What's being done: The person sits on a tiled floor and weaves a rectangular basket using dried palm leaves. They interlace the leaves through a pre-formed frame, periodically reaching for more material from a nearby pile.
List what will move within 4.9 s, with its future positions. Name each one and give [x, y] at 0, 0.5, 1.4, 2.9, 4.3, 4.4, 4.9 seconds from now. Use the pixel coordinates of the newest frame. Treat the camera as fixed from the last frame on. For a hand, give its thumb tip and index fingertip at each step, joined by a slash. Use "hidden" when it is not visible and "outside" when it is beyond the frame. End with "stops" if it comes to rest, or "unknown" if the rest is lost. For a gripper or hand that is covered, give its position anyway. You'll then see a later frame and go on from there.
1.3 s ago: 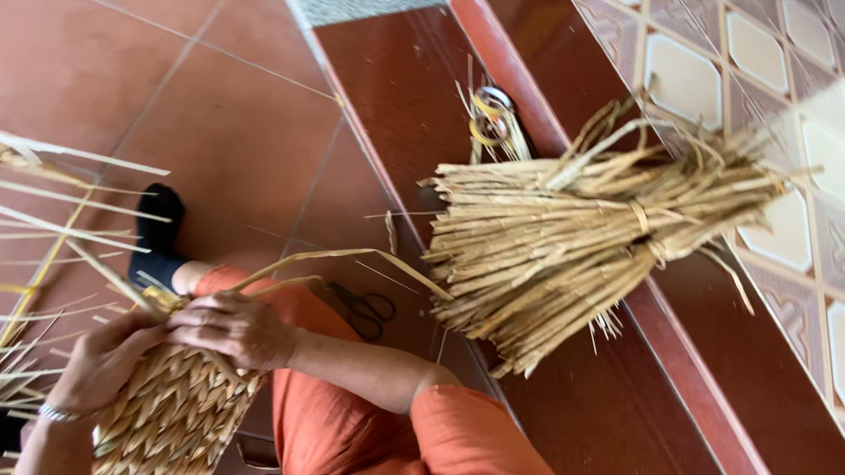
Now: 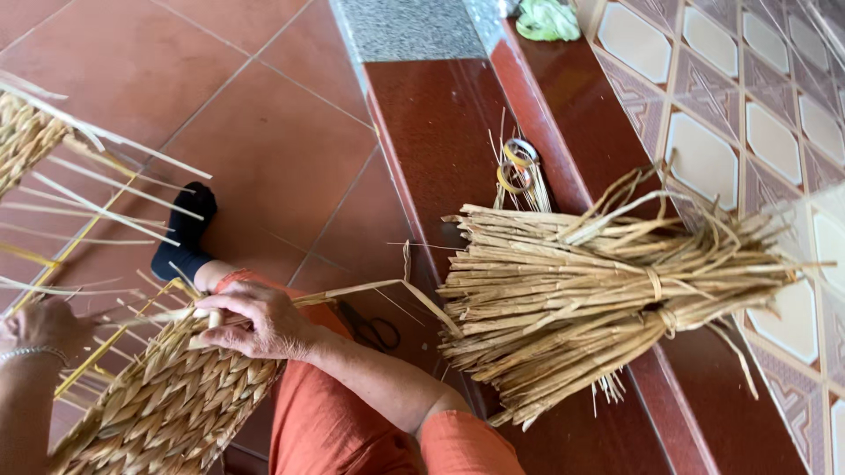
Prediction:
woven rectangular basket with yellow frame: [165, 393] [139, 435] [117, 415] [90, 432] [56, 458] [58, 457] [52, 469]
long dried palm leaf strand: [370, 285] [345, 281] [326, 272] [206, 437] [188, 459] [181, 459] [175, 460]
pale dried palm leaf strand: [145, 318] [141, 299] [133, 254] [15, 424] [33, 407] [49, 386] outside
left hand: [125, 311]/[87, 325] [166, 307]/[182, 291] outside outside outside outside/[48, 471] outside/[6, 463]
right hand: [208, 334]/[205, 307] [204, 321]/[208, 303] [207, 304]/[201, 258] outside outside outside outside

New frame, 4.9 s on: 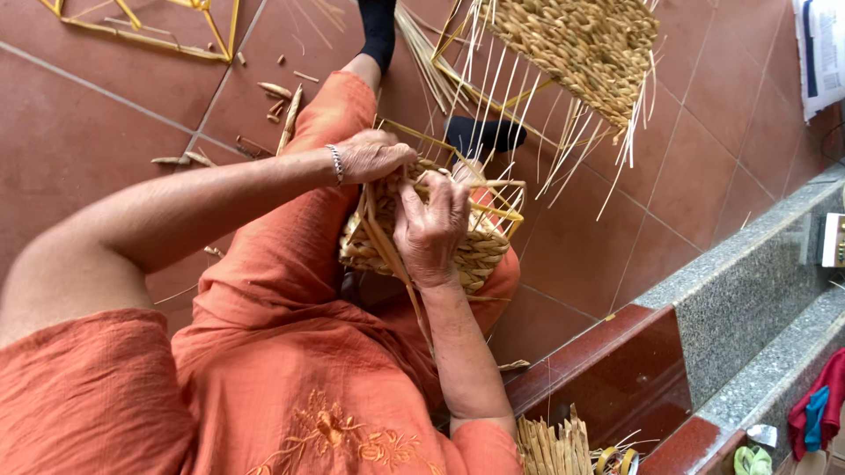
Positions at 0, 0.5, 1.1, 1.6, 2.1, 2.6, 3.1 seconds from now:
long dried palm leaf strand: [407, 280] [398, 281] [405, 270] [401, 292] [406, 294] [464, 294] [491, 256]
pale dried palm leaf strand: [482, 185] [481, 188] [413, 183] [417, 239] [469, 246] [530, 288] [451, 264]
left hand: [410, 163]/[408, 170] [390, 181]/[395, 176] [397, 174]/[399, 169] [397, 178]/[397, 175] [358, 187]/[395, 166] [380, 199]/[423, 186] [417, 202]/[413, 191]
right hand: [406, 195]/[405, 179] [394, 193]/[403, 189] [423, 194]/[422, 177] [433, 294]/[454, 310] [423, 283]/[449, 255] [429, 214]/[428, 194] [458, 203]/[459, 196]

